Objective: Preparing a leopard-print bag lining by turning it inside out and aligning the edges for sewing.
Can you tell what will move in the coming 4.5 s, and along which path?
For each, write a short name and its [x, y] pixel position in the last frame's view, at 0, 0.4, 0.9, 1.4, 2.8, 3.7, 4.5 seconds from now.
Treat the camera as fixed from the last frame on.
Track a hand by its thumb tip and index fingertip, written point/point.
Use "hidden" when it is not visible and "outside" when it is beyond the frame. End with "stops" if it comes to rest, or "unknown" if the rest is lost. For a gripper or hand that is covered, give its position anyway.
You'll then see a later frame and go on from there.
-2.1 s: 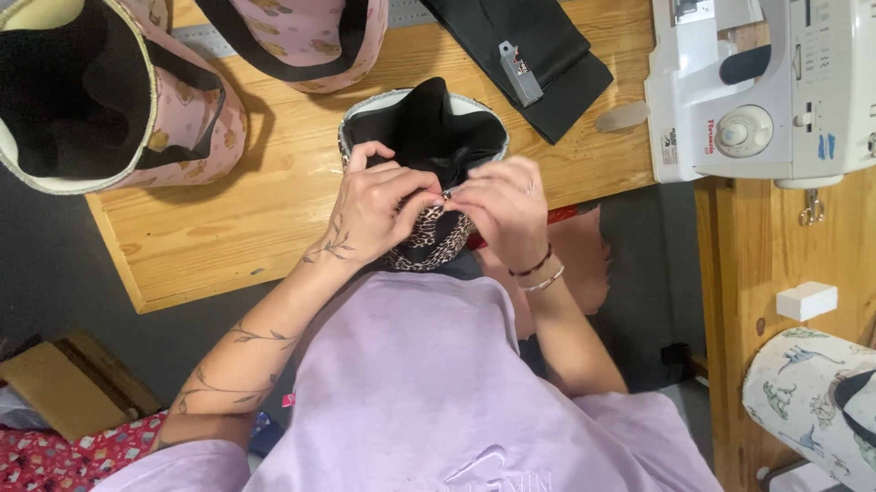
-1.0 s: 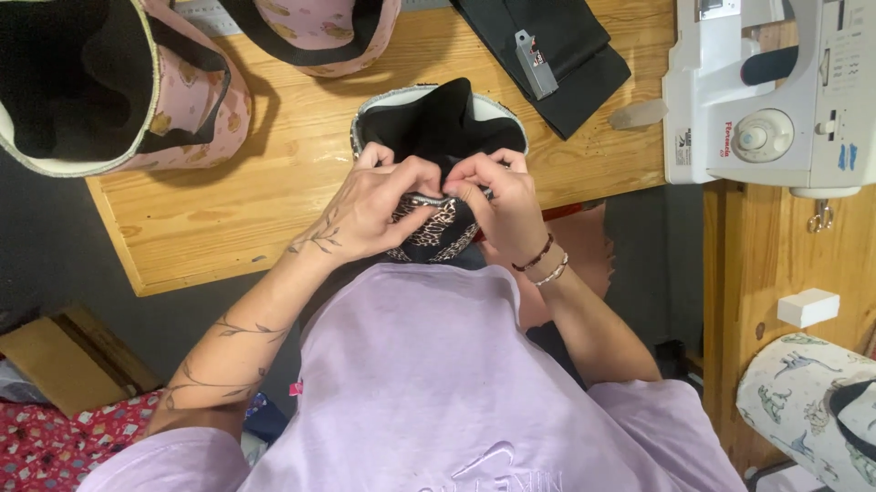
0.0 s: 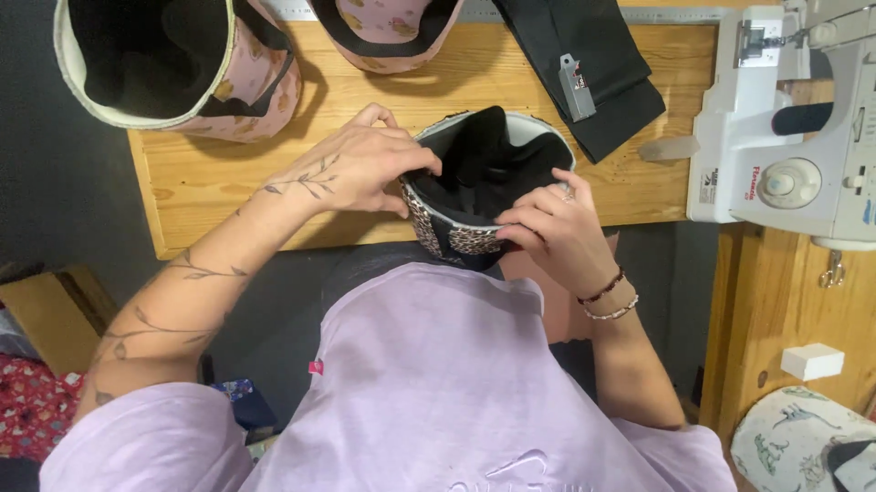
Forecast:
leopard-print bag with black lining: [482, 184] [511, 172] [500, 148] [459, 173] [455, 192] [453, 166] [461, 166]
left hand: [403, 220]/[430, 171] [430, 189]/[421, 173] [419, 154]/[422, 169] [391, 208]/[401, 210] [404, 218]/[396, 220] [421, 230]/[422, 227] [409, 204]/[402, 205]
right hand: [495, 231]/[500, 213] [568, 212]/[574, 216] [579, 204]/[555, 218] [502, 230]/[504, 222] [494, 234]/[495, 223] [463, 235]/[457, 216] [478, 224]/[463, 216]

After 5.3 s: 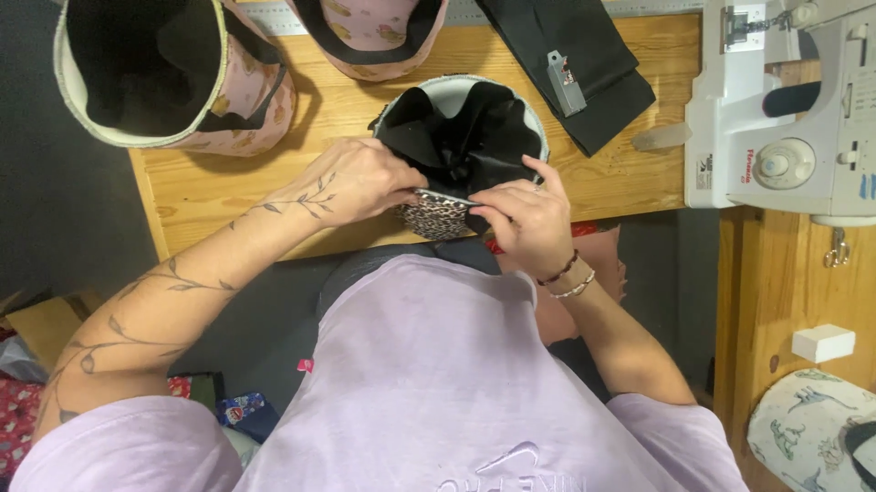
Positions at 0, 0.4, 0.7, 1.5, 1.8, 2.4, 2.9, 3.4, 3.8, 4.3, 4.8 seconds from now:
leopard-print bag with black lining: [460, 157] [459, 158] [481, 146] [533, 158] [538, 155] [533, 149] [531, 145] [537, 145] [541, 150] [533, 158] [525, 162]
left hand: [413, 197]/[412, 189] [415, 203]/[423, 178] [473, 203]/[475, 184] [532, 179]/[540, 171] [546, 174]/[550, 163] [550, 169]/[548, 159] [550, 167]/[546, 156] [554, 169]/[550, 160] [551, 179]/[551, 167] [542, 187]/[544, 164] [530, 193]/[517, 170]
right hand: [470, 205]/[471, 201] [474, 202]/[476, 198] [481, 193]/[483, 189] [630, 182]/[642, 175] [615, 176]/[621, 176] [573, 186]/[579, 179] [567, 175]/[570, 170] [567, 173]/[569, 167] [571, 169]/[575, 168] [558, 156]/[559, 157] [546, 159]/[548, 160]

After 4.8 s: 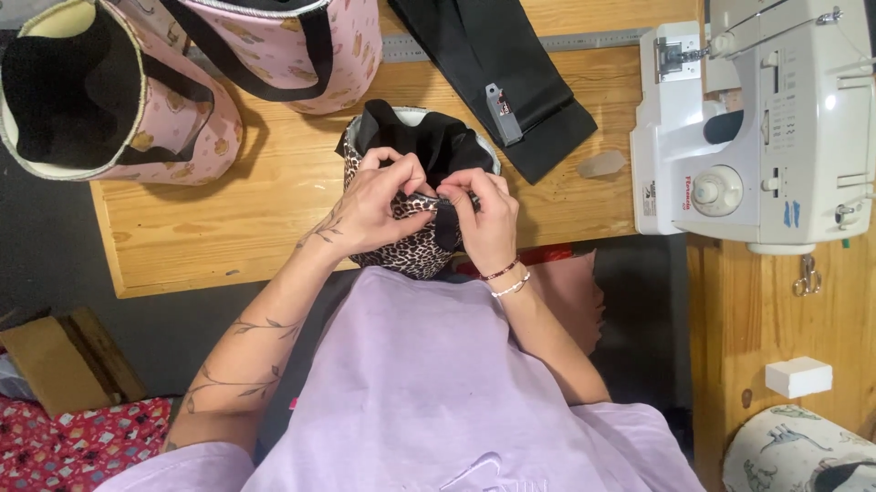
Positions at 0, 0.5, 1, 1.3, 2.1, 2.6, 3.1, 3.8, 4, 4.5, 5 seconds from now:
leopard-print bag with black lining: [420, 189] [413, 189] [408, 185] [432, 178] [399, 156] [397, 158] [399, 169] [400, 188] [401, 189] [399, 188] [409, 190]
left hand: [431, 219]/[407, 197] [426, 218]/[400, 201] [426, 222]/[406, 197] [405, 214]/[381, 208] [414, 245]/[408, 201] [399, 242]/[395, 214] [386, 223]/[383, 208] [382, 214]/[382, 198] [381, 217]/[386, 205] [384, 214]/[388, 202] [403, 213]/[404, 190]
right hand: [441, 186]/[444, 187] [438, 199]/[437, 203] [501, 169]/[487, 161] [517, 170]/[495, 154] [486, 186]/[475, 173] [436, 225]/[416, 193] [439, 215]/[434, 198] [443, 203]/[445, 193] [446, 212]/[446, 199] [422, 215]/[417, 191] [437, 206]/[430, 194]

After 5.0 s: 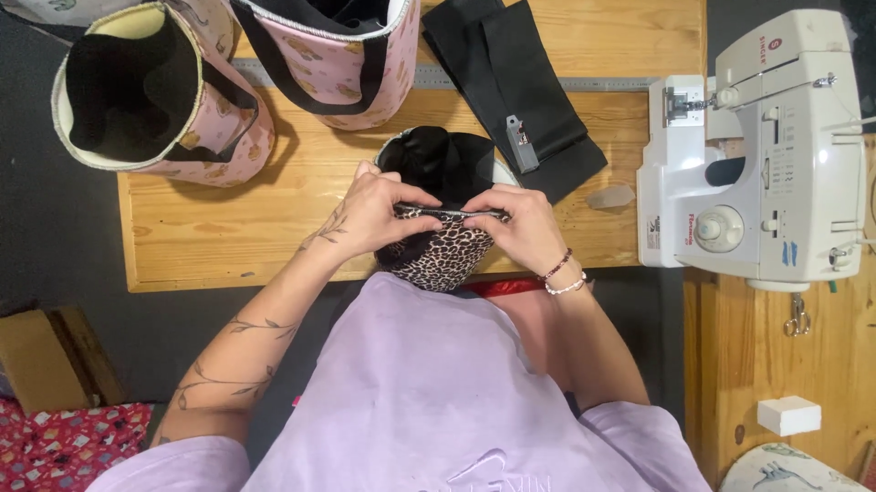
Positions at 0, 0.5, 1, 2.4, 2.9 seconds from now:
left hand: [433, 227]/[436, 205] [449, 229]/[450, 208] [450, 234]/[451, 217] [458, 207]/[454, 194] [462, 214]/[462, 198]
right hand: [466, 222]/[461, 211] [435, 215]/[429, 199] [444, 201]/[442, 204] [468, 206]/[467, 207] [473, 199]/[469, 197]

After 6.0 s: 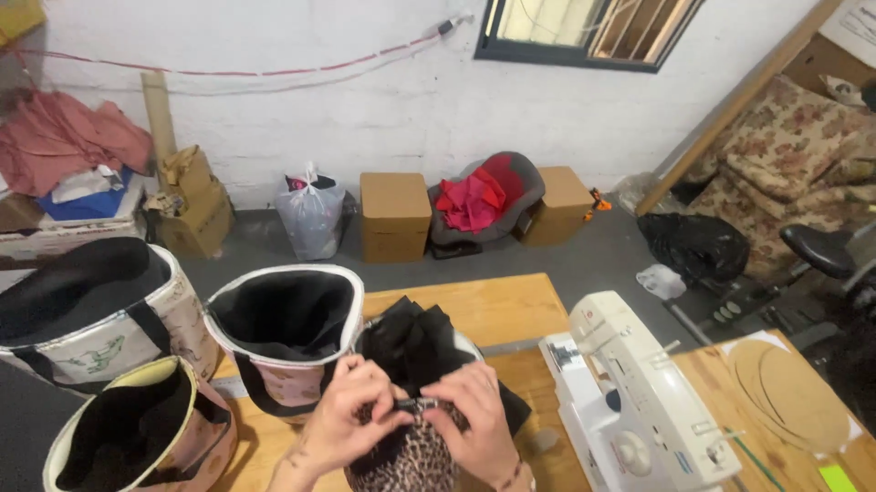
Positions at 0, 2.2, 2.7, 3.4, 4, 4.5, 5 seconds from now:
leopard-print bag with black lining: [411, 403] [368, 420] [360, 424] [336, 447] [314, 489] outside outside
left hand: [413, 414]/[370, 420] [336, 436]/[322, 449] [324, 467]/[305, 463] outside/[315, 484] outside outside outside
right hand: [424, 408]/[425, 394] [414, 471]/[399, 457] [392, 473]/[403, 452] [379, 482]/[390, 433] outside/[328, 452] [362, 478]/[357, 477] [354, 491]/[353, 487]

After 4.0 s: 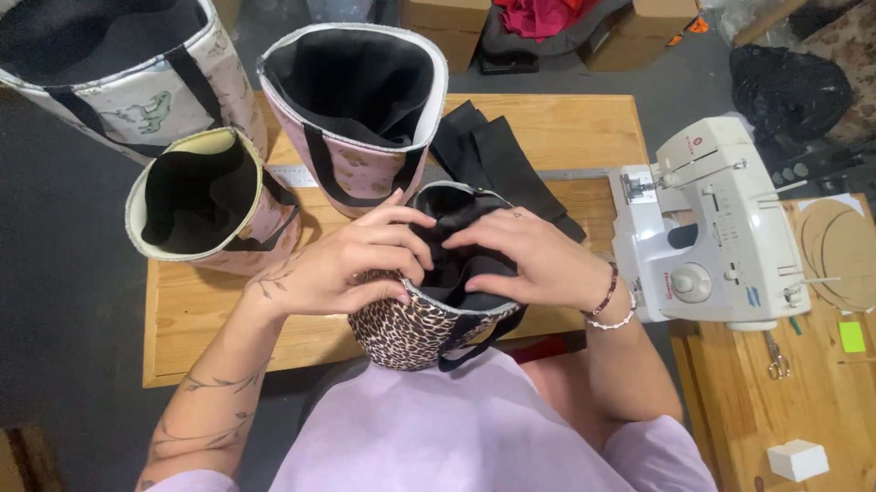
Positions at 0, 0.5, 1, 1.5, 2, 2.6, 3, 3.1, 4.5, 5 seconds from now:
leopard-print bag with black lining: [438, 276] [429, 280] [425, 286] [415, 300] [409, 299] [403, 299] [405, 300] [405, 300] [419, 286] [414, 287]
left hand: [418, 299]/[417, 288] [398, 316]/[373, 297] [392, 330]/[365, 316] [377, 317]/[352, 309] [372, 312]/[346, 302] [366, 299]/[340, 292] [364, 301]/[340, 291] [364, 301]/[339, 290] [422, 295]/[432, 286] [422, 297]/[417, 293]
right hand: [464, 283]/[448, 245] [480, 274]/[472, 272] [474, 284]/[473, 280] [464, 309]/[456, 317] [470, 326]/[453, 328] [444, 321]/[450, 315] [448, 323]/[439, 292] [451, 328]/[439, 295] [460, 291]/[455, 279] [555, 291]/[557, 296]

